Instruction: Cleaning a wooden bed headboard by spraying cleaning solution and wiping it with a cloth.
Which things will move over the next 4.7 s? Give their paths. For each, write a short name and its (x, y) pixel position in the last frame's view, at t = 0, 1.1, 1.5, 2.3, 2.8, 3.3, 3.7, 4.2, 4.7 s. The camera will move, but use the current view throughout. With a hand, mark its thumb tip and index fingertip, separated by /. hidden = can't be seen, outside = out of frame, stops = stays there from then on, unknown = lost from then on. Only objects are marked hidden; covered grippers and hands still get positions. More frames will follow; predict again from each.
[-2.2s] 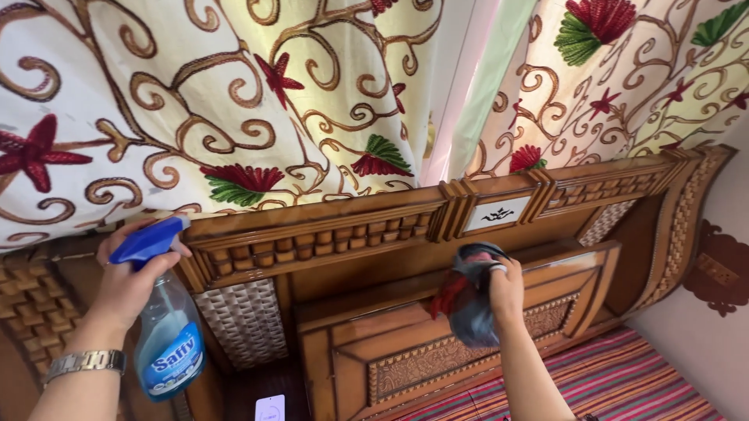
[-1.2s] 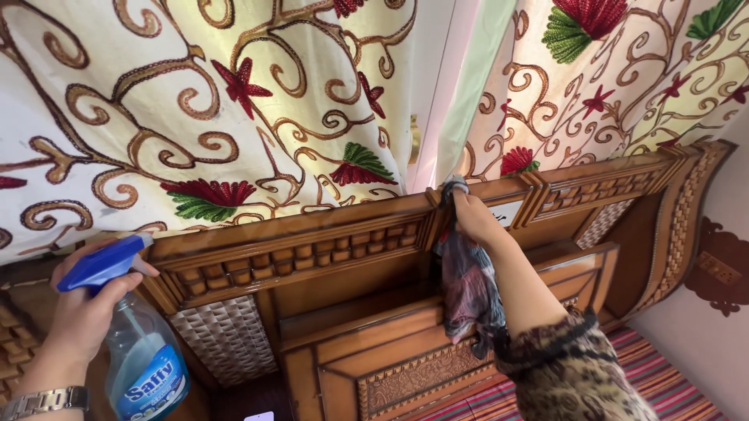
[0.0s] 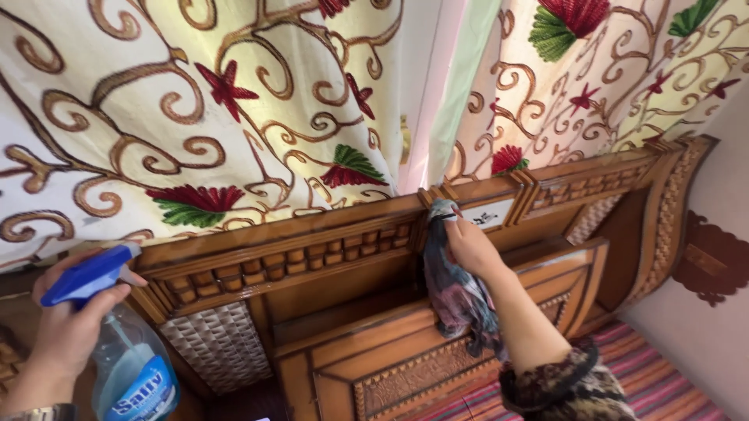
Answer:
blue spray bottle: (124, 345) (109, 340) (110, 338) (114, 337) (120, 348) (123, 349) (123, 349) (126, 341) (127, 343)
grey and red cleaning cloth: (454, 278) (472, 294) (477, 296) (470, 293) (450, 294) (416, 276) (397, 284) (401, 283) (365, 299)
left hand: (128, 278)/(133, 268) (117, 278)/(135, 280) (114, 280)/(130, 281) (113, 278)/(132, 282) (127, 280)/(117, 261) (130, 285)/(104, 261) (149, 282)/(129, 265) (145, 284)/(131, 267) (152, 283)/(124, 254)
right hand: (447, 210)/(449, 251) (424, 274)/(430, 285) (445, 256)/(446, 242) (429, 285)/(431, 287) (486, 271)/(489, 278) (398, 239)/(402, 245) (397, 248)/(402, 262) (421, 216)/(441, 226) (290, 259)/(299, 267)

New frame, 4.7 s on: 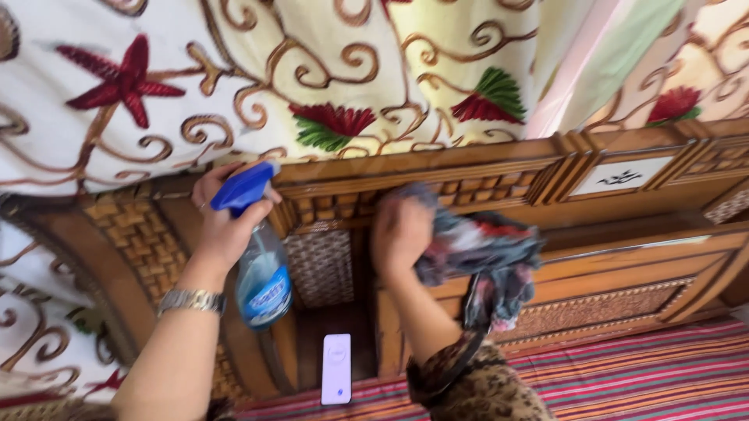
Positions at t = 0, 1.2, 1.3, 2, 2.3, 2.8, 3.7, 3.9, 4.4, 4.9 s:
blue spray bottle: (260, 253) (259, 253) (259, 247) (261, 241) (259, 248) (259, 241) (260, 255) (301, 261) (342, 247) (356, 219)
grey and red cleaning cloth: (470, 248) (470, 248) (476, 244) (499, 235) (439, 256) (441, 245) (435, 261) (442, 228) (438, 241) (439, 250)
left hand: (280, 202)/(256, 172) (263, 202)/(272, 198) (263, 203)/(274, 201) (266, 199)/(277, 197) (268, 203)/(279, 189) (270, 201)/(277, 189) (277, 209)/(270, 161) (329, 216)/(330, 221) (386, 199)/(385, 174) (389, 196)/(399, 153)
right hand: (396, 197)/(403, 206) (395, 211)/(405, 216) (441, 192)/(453, 204) (518, 185)/(546, 193) (408, 206)/(426, 204) (477, 199)/(490, 197) (442, 205)/(455, 197) (499, 193)/(504, 190) (478, 198)/(489, 196) (455, 205)/(464, 200)

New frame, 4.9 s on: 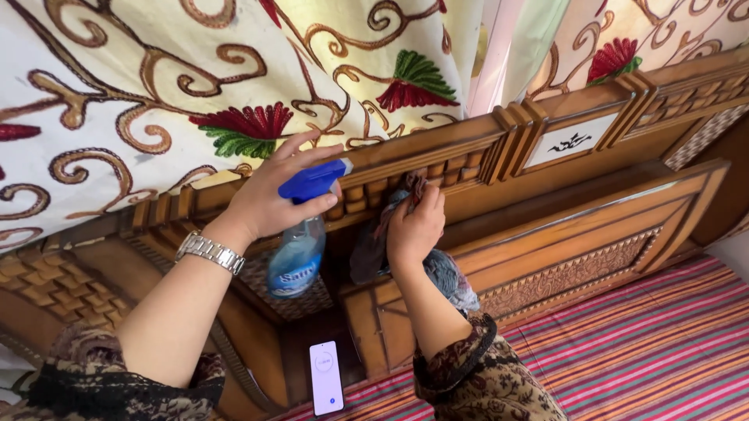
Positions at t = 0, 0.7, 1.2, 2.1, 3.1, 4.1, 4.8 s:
grey and red cleaning cloth: (404, 248) (399, 237) (400, 261) (403, 246) (437, 227) (412, 260) (415, 229)
left hand: (332, 206)/(335, 158) (340, 196)/(342, 156) (335, 192)/(341, 167) (341, 196)/(343, 159) (341, 202)/(343, 161) (342, 201)/(343, 168) (336, 192)/(339, 178)
right hand: (412, 199)/(421, 191) (430, 189)/(453, 170) (357, 233)/(364, 218) (410, 207)/(419, 188) (492, 190)/(514, 187) (383, 233)/(421, 204) (440, 214)/(456, 178)

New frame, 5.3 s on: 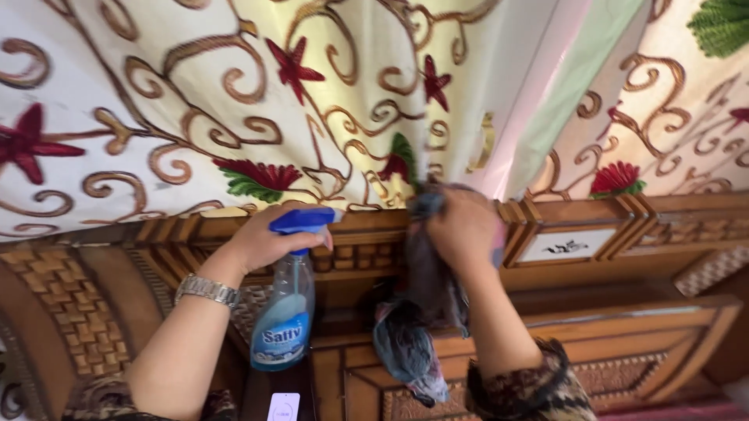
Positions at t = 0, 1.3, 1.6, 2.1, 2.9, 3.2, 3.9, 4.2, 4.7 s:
blue spray bottle: (288, 295) (278, 301) (279, 305) (284, 314) (274, 314) (266, 314) (265, 325) (273, 312) (278, 306)
grey and red cleaning cloth: (427, 287) (399, 268) (405, 290) (388, 283) (406, 281) (406, 289) (407, 310) (406, 290) (414, 290)
left hand: (334, 248)/(334, 213) (323, 262)/(336, 249) (325, 273)/(322, 246) (321, 280)/(322, 207) (323, 279)/(339, 205) (323, 277)/(331, 205) (316, 269)/(313, 283) (324, 279)/(324, 243) (328, 274)/(323, 248)
right hand: (436, 211)/(437, 202) (409, 205)/(418, 226) (405, 203)/(418, 206) (352, 230)/(361, 215) (370, 216)/(381, 205) (426, 216)/(427, 201) (356, 269)/(383, 267) (428, 226)/(436, 223) (447, 229)/(460, 234)

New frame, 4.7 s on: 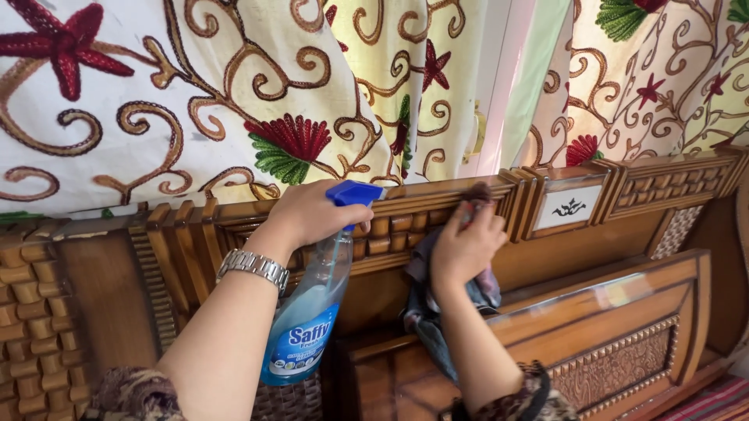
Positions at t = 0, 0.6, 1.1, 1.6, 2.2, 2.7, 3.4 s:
blue spray bottle: (316, 290) (321, 300) (316, 303) (312, 301) (317, 297) (323, 292) (286, 306)
grey and red cleaning cloth: (442, 283) (463, 335) (455, 352) (475, 224) (410, 255) (503, 236) (444, 255)
left hand: (378, 227)/(355, 221) (390, 236)/(350, 212) (389, 237)/(353, 213) (378, 234)/(359, 211) (384, 229)/(358, 216) (390, 228)/(356, 214) (276, 240)/(268, 219)
right hand: (462, 208)/(476, 211) (492, 272)/(496, 265) (455, 327)/(464, 297) (453, 219)/(501, 209) (388, 274)/(403, 248) (498, 229)/(520, 216) (434, 253)/(455, 233)

